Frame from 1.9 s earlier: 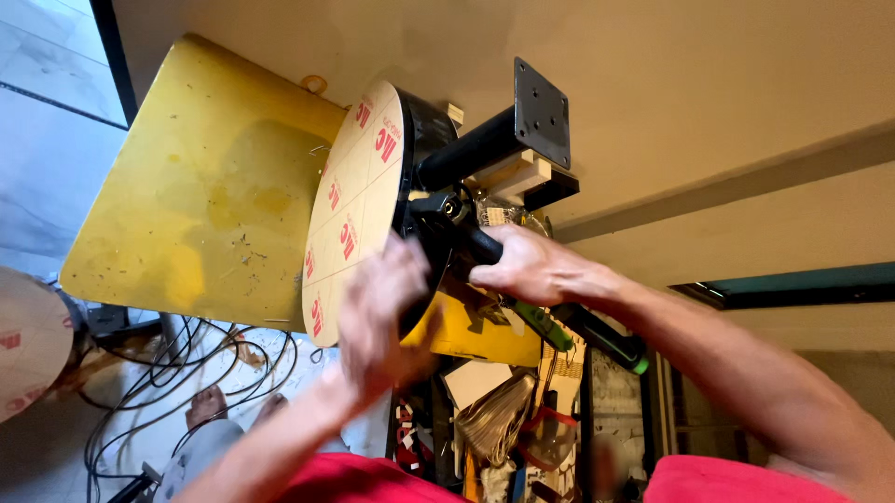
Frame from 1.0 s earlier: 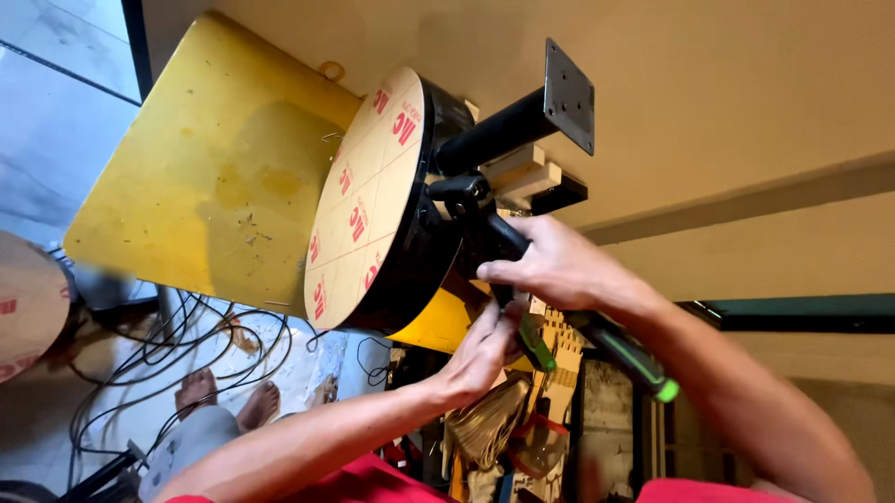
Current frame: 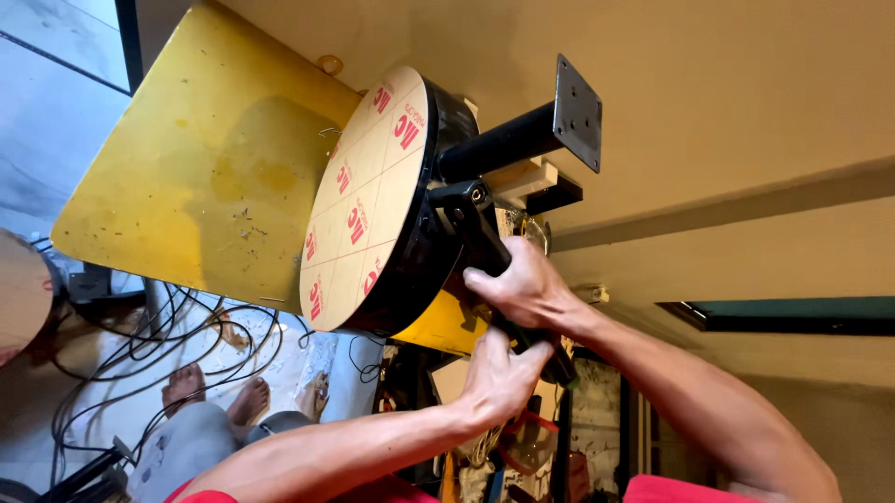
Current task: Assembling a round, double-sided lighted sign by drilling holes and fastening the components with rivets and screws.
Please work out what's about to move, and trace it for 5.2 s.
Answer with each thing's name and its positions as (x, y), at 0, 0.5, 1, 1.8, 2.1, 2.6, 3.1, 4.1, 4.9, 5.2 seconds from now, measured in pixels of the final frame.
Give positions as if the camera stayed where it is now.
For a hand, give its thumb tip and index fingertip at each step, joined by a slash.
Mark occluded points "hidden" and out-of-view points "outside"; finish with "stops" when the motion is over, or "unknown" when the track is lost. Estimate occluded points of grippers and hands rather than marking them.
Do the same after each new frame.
round black sign with mounting arm: (389, 201) (389, 201) (389, 201) (394, 200) (402, 196) (410, 199) (409, 195) (404, 198) stops
black and green hand rivet gun: (503, 277) (573, 313) (574, 360) (713, 399) (683, 407) (556, 377) (473, 323) (437, 309) stops
teal and black cordless drill: hidden hidden hidden (482, 247) (482, 247) (482, 247) (482, 247) (488, 247) (505, 255) (604, 277)
left hand: (550, 345)/(530, 360) (543, 297)/(537, 324) (598, 331)/(518, 309) (498, 323)/(473, 260) (450, 297)/(425, 204) (455, 310)/(432, 205) (457, 296)/(430, 205) (444, 275)/(373, 182) (447, 255)/(384, 182) (447, 250)/(386, 177)
right hand: (467, 275)/(489, 278) (502, 274)/(536, 300) (472, 288)/(489, 290) (565, 345)/(561, 340) (563, 410)/(540, 371) (489, 354)/(480, 362) (436, 289)/(445, 299) (433, 285)/(440, 287) (443, 243)/(451, 242) (495, 270)/(488, 281)

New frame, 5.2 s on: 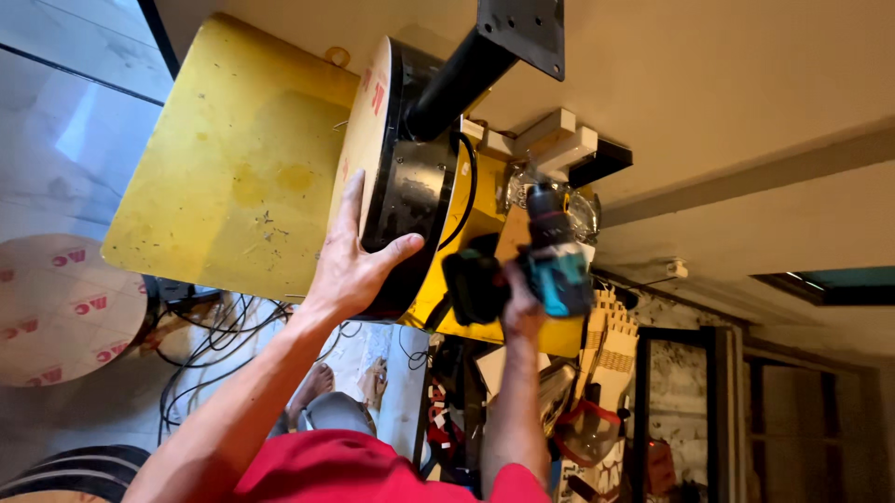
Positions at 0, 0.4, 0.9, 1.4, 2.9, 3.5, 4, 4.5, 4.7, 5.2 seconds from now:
round black sign with mounting arm: (399, 179) (390, 172) (368, 177) (374, 176) stops
teal and black cordless drill: (545, 265) (524, 352) (358, 347) (432, 334) (397, 300) (421, 295) (420, 298) (409, 304) stops
right hand: (503, 254)/(496, 267) (549, 341)/(566, 350) (511, 335)/(520, 328) (535, 353)/(549, 342) (541, 358)/(530, 343) (546, 372)/(548, 342) (541, 369)/(545, 345) (544, 359)/(534, 325) (547, 359)/(530, 317) (538, 361)/(534, 324)

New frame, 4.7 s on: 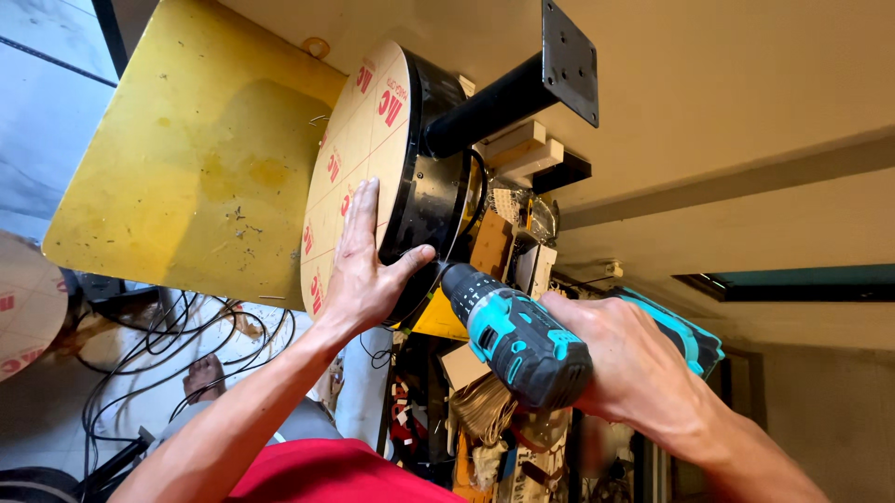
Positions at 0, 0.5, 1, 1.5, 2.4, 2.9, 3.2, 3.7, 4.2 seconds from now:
round black sign with mounting arm: (390, 183) (390, 183) (391, 183) (390, 182) (389, 181) (385, 179) (386, 179) (416, 178) (428, 193)
teal and black cordless drill: (526, 338) (526, 337) (525, 336) (525, 333) (524, 330) (497, 314) (580, 358) (523, 267) (496, 258)
left hand: (427, 248)/(373, 181) (427, 249)/(373, 182) (426, 248)/(371, 180) (427, 244)/(373, 178) (425, 241)/(373, 176) (428, 243)/(376, 179) (428, 237)/(372, 171) (436, 238)/(379, 163) (441, 247)/(388, 172)
right hand: (557, 366)/(540, 329) (549, 369)/(545, 335) (546, 363)/(544, 334) (548, 371)/(543, 330) (550, 359)/(546, 334) (524, 339)/(524, 315) (575, 376)/(575, 344) (479, 270)/(486, 270) (436, 248)/(440, 253)

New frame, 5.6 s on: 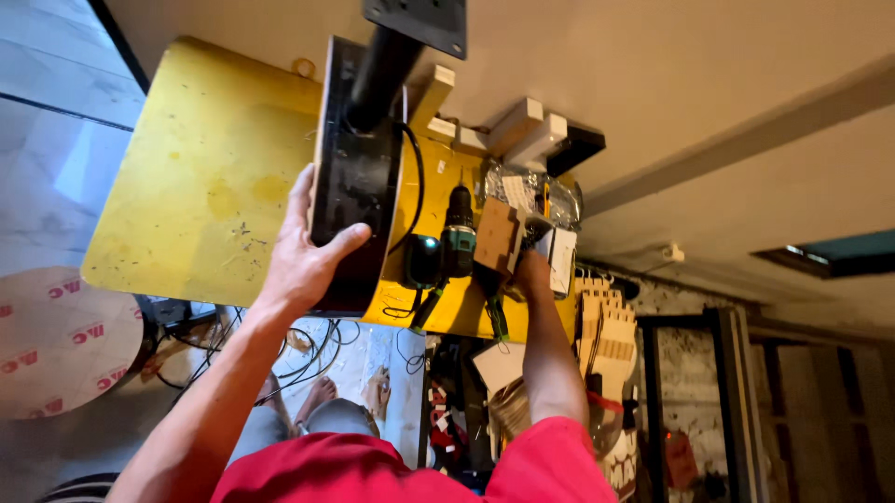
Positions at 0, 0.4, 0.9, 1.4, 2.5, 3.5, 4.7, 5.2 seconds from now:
round black sign with mounting arm: (358, 176) (352, 181) (350, 182) (352, 180) (353, 171) (359, 169) (348, 158) (341, 156)
black and green hand rivet gun: (473, 285) (473, 285) (473, 285) (473, 285) (473, 285) (476, 293) (418, 323) (423, 324)
small metal rivet: hidden hidden hidden (406, 250) hidden hidden (379, 221) (377, 221)
left hand: (379, 229)/(320, 163) (370, 228)/(311, 163) (368, 232)/(309, 167) (366, 225)/(309, 162) (372, 211)/(314, 150) (378, 211)/(320, 151) (363, 205)/(310, 151) (367, 210)/(311, 149)
right hand: (519, 266)/(518, 268) (523, 264)/(517, 262) (531, 258)/(528, 253) (424, 258)/(423, 251) (406, 292)/(397, 285) (456, 294)/(490, 283) (399, 319)/(404, 278) (397, 322)/(410, 301)

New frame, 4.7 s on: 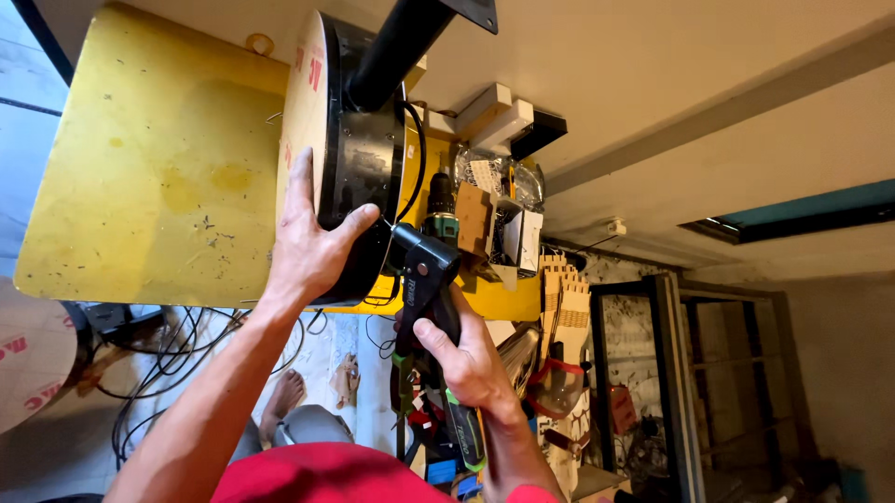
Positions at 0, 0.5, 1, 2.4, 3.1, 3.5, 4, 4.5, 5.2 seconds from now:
round black sign with mounting arm: (348, 158) (341, 156) (342, 157) (343, 159) (342, 158) (330, 161) stops
black and green hand rivet gun: (434, 321) (406, 303) (433, 282) (445, 290) (423, 286) (404, 297) (416, 295) (422, 313) (402, 314)
left hand: (369, 207)/(304, 149) (373, 212)/(305, 148) (372, 213)/(306, 146) (371, 211)/(307, 144) (372, 216)/(307, 149) (503, 423)/(437, 331) (498, 383)/(492, 380) (451, 331)/(468, 313) (509, 387)/(463, 333)
right hand: (418, 320)/(414, 278) (416, 322)/(421, 300) (431, 316)/(433, 262) (422, 302)/(437, 306) (414, 299)/(436, 300) (419, 294)/(436, 293) (404, 304)/(425, 300) (431, 307)/(435, 283) (418, 312)/(430, 310)

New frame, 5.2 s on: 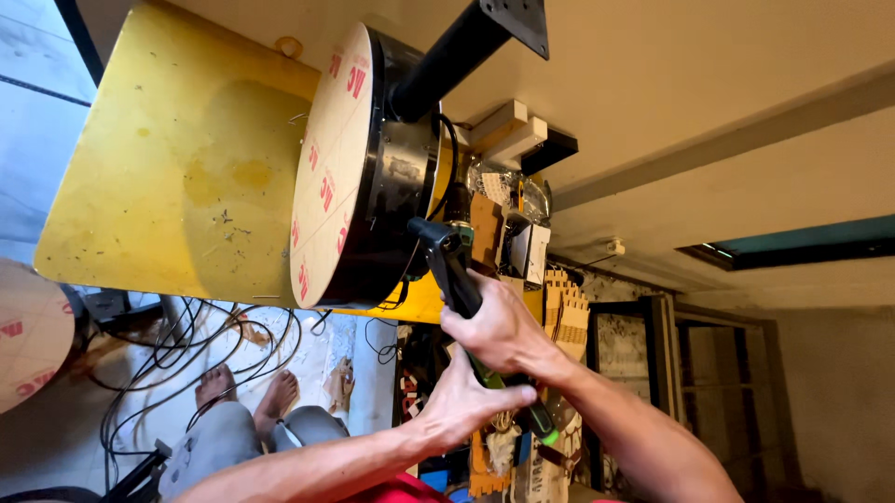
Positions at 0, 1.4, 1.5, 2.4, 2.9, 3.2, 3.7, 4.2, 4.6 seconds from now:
round black sign with mounting arm: (365, 169) (385, 169) (387, 169) (401, 171) (401, 164) (394, 163) (379, 156) (371, 164) (357, 166)
black and green hand rivet gun: (473, 310) (596, 359) (589, 354) (516, 299) (450, 295) stops
teal and black cordless drill: (459, 221) (459, 221) (459, 221) (459, 221) (459, 221) (459, 234) (525, 242) (513, 257) (483, 242)
left hand: (533, 393)/(483, 338) (422, 277)/(429, 226) (424, 273)/(433, 228) (429, 266)/(389, 205) (428, 263)/(412, 233) (426, 258)/(402, 219) (413, 244)/(404, 197) (413, 244)/(400, 199) (413, 246)/(395, 207)
right hand: (446, 315)/(457, 314) (464, 320)/(470, 326) (455, 315)/(452, 321) (437, 264)/(453, 266) (444, 267)/(451, 263) (410, 259)/(429, 237) (484, 235)/(498, 228) (532, 271)/(548, 258) (498, 284)/(524, 267)

